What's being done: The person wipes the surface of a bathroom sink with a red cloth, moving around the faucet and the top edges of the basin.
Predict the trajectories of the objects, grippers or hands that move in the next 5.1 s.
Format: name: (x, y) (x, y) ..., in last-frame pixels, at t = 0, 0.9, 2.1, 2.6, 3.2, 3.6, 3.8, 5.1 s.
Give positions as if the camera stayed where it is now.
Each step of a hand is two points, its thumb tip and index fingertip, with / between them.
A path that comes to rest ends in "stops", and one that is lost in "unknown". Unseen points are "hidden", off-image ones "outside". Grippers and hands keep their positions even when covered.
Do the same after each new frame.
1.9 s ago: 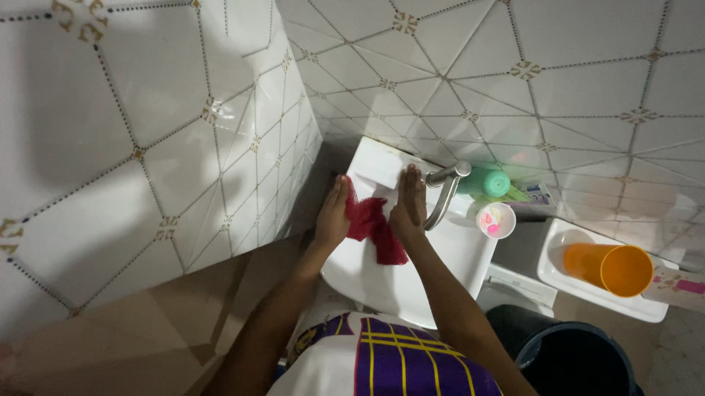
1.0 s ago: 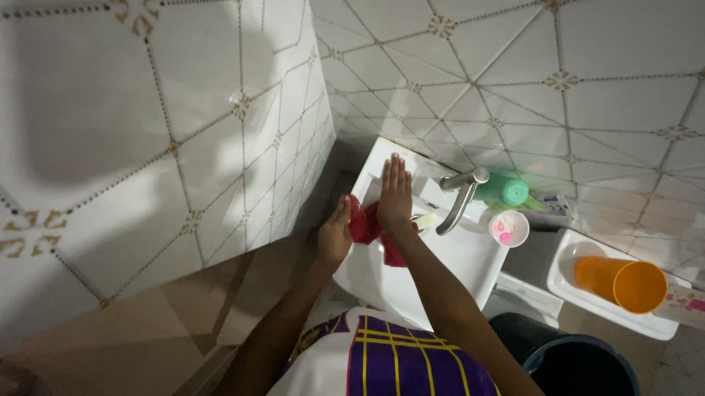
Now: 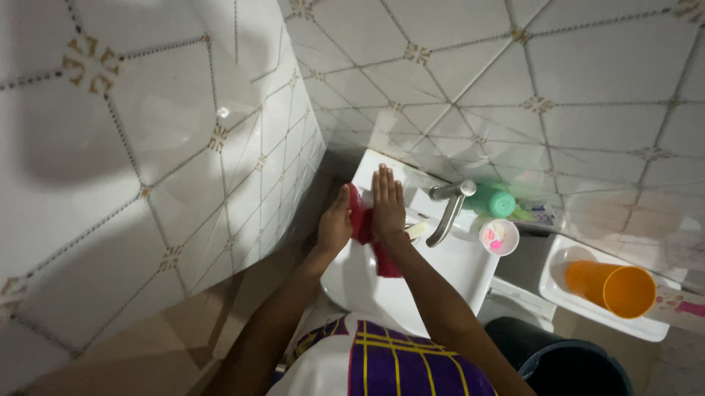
red mesh cloth: (363, 223) (364, 230) (377, 231) (376, 229) (367, 232) (376, 229) (378, 227) (365, 231)
left hand: (349, 210)/(346, 184) (343, 222)/(338, 197) (362, 184)/(358, 157) (356, 202)/(349, 168) (337, 236)/(326, 213) (351, 189)/(345, 173) (359, 187)/(352, 164) (359, 215)/(354, 190)
right hand: (380, 207)/(379, 171) (382, 211)/(377, 172) (393, 210)/(382, 168) (390, 209)/(385, 169) (393, 214)/(389, 171) (395, 208)/(388, 169) (398, 209)/(388, 169) (380, 212)/(382, 194)

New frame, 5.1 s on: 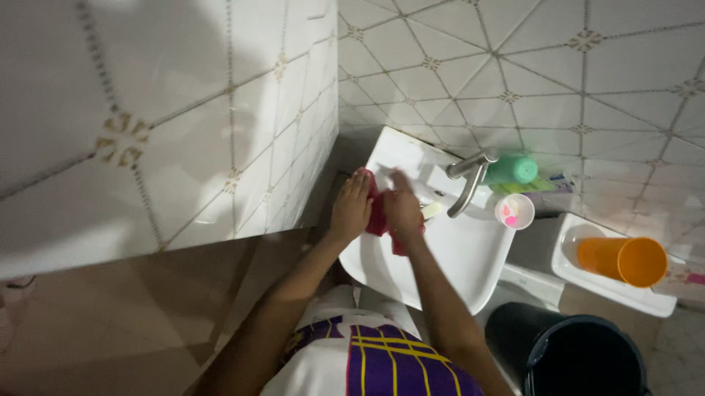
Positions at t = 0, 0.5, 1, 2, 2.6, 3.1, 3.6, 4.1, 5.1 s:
red mesh cloth: (377, 215) (403, 220) (409, 211) (415, 217) (413, 209) (394, 203) (391, 202) (394, 224) (403, 224)
left hand: (370, 199)/(365, 174) (366, 199)/(369, 175) (372, 209)/(374, 189) (381, 221)/(382, 197) (361, 197)/(350, 176) (369, 175)/(360, 157) (368, 179)/(360, 161) (361, 218)/(347, 198) (360, 215)/(353, 199)
right hand: (391, 195)/(393, 178) (368, 201)/(374, 179) (379, 210)/(382, 187) (392, 216)/(390, 191) (368, 192)/(361, 166) (392, 183)/(401, 154) (389, 187)/(399, 150) (394, 182)/(373, 153) (388, 170)/(370, 173)

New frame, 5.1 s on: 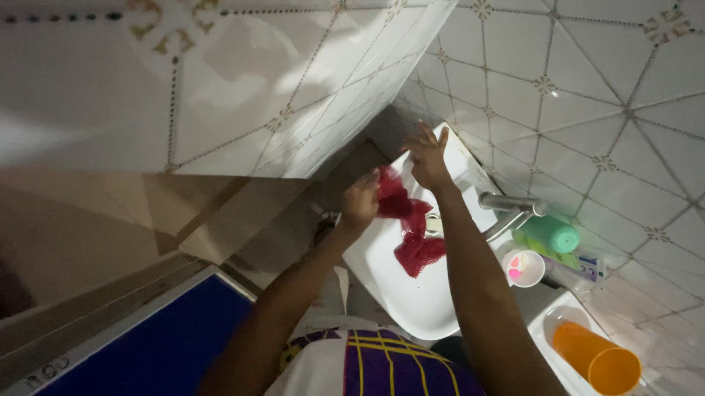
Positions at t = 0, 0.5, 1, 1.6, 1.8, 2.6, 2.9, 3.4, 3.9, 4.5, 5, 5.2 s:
red mesh cloth: (409, 216) (393, 225) (408, 223) (394, 221) (396, 221) (389, 224) (391, 225) (420, 236) (416, 244) (418, 242) (408, 239) (410, 245)
left hand: (374, 186)/(376, 168) (347, 214)/(346, 208) (378, 187)/(379, 176) (348, 219)/(344, 211) (362, 196)/(361, 185) (350, 227)/(344, 230) (363, 206)/(360, 194) (367, 223)/(360, 217) (362, 217)/(350, 235) (386, 204)/(371, 208) (386, 201)/(380, 190) (387, 195)/(384, 178)
right hand: (420, 160)/(403, 153) (420, 164)/(401, 156) (390, 181)/(390, 165) (385, 184)/(387, 167) (383, 186)/(386, 168) (381, 190)/(386, 169) (382, 190)/(385, 171) (377, 209)/(374, 188) (353, 240)/(388, 223) (350, 226)/(384, 214) (363, 249)/(378, 230) (369, 266)/(384, 246)

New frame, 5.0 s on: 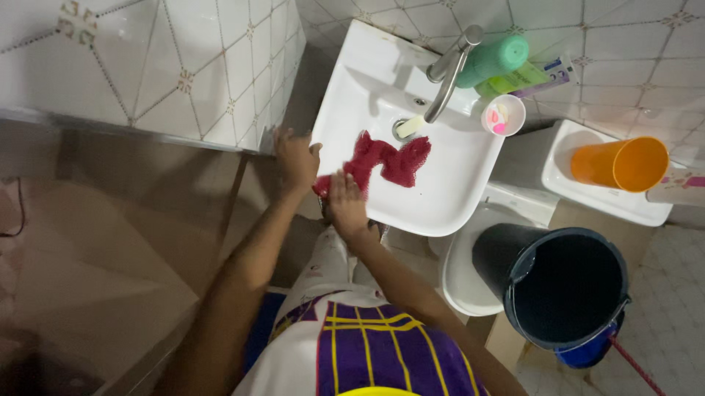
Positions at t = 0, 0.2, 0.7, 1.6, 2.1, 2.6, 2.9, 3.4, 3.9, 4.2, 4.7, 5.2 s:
red mesh cloth: (374, 161) (378, 166) (392, 171) (390, 167) (395, 169) (395, 168) (395, 172) (395, 167) (398, 164) (400, 171) (397, 178) (394, 185)
left hand: (320, 144)/(310, 136) (315, 138)/(304, 124) (311, 139)/(299, 117) (312, 137)/(298, 116) (309, 136)/(295, 115) (311, 137)/(297, 116) (340, 160)/(334, 132) (388, 199)/(388, 178) stops
right hand: (339, 196)/(340, 171) (352, 207)/(353, 182) (378, 218)/(376, 195) (365, 214)/(362, 187) (387, 222)/(376, 194) (370, 228)/(366, 192) (363, 234)/(368, 197) (355, 233)/(369, 196) (372, 226)/(376, 196) (378, 231)/(380, 200) (410, 197)/(413, 186) (440, 75)/(454, 65)

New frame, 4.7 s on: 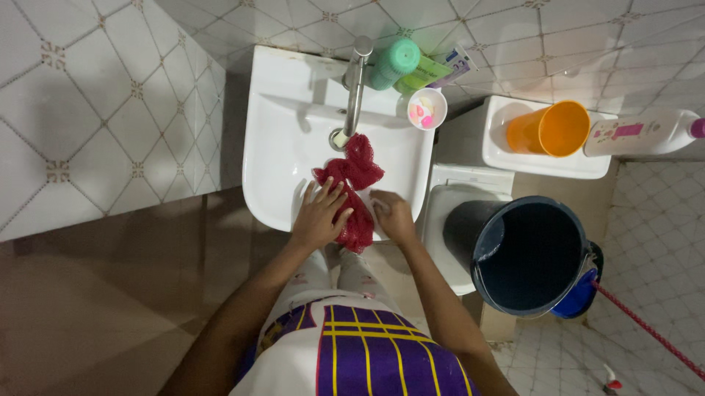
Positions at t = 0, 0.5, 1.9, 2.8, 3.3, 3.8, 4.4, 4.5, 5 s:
red mesh cloth: (351, 189) (351, 195) (350, 203) (339, 192) (331, 188) (327, 187) (310, 184) (345, 166) (364, 144)
chrome faucet lever handle: (362, 57) (362, 66) (387, 71) stops
left hand: (349, 211)/(344, 194) (351, 211)/(344, 191) (331, 197)/(329, 186) (321, 193)/(326, 183) (333, 208)/(322, 200) (330, 207)/(328, 190) (349, 179)/(348, 166) (356, 166)/(355, 154) (361, 133)/(365, 127)
right hand: (368, 203)/(369, 193) (354, 94)/(366, 82) (366, 125)/(357, 128) (381, 214)/(385, 220) (375, 202)/(369, 178) (357, 130)/(350, 141) (358, 154)/(348, 181) (359, 162)/(351, 182) (383, 112)/(392, 100)

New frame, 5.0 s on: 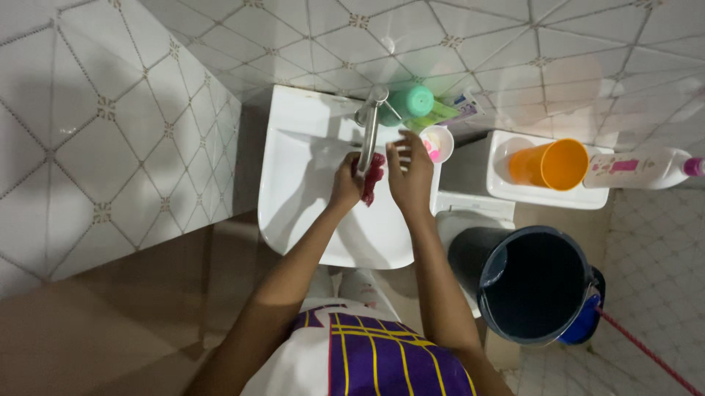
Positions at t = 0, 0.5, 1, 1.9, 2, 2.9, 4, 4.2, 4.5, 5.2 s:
red mesh cloth: (370, 176) (354, 195) (350, 199) (355, 198) (356, 199) (342, 218) (335, 209) (334, 206) (350, 216) (399, 224)
chrome faucet lever handle: (391, 108) (391, 109) (375, 102) stops
left hand: (368, 165)/(371, 160) (359, 177)/(358, 182) (352, 185)/(347, 186) (345, 185)/(339, 172) (344, 186)/(343, 177) (319, 221)/(323, 216) (316, 214)/(312, 200) (317, 214)/(313, 198) (331, 228)/(330, 209) (367, 241)/(361, 220)
right hand: (390, 147)/(397, 137) (377, 118)/(388, 136) (349, 113)/(366, 133) (344, 217)/(350, 180) (354, 212)/(356, 184) (325, 236)/(325, 207) (315, 222)/(314, 197) (313, 222)/(311, 197) (331, 233)/(329, 206) (386, 242)/(384, 212)

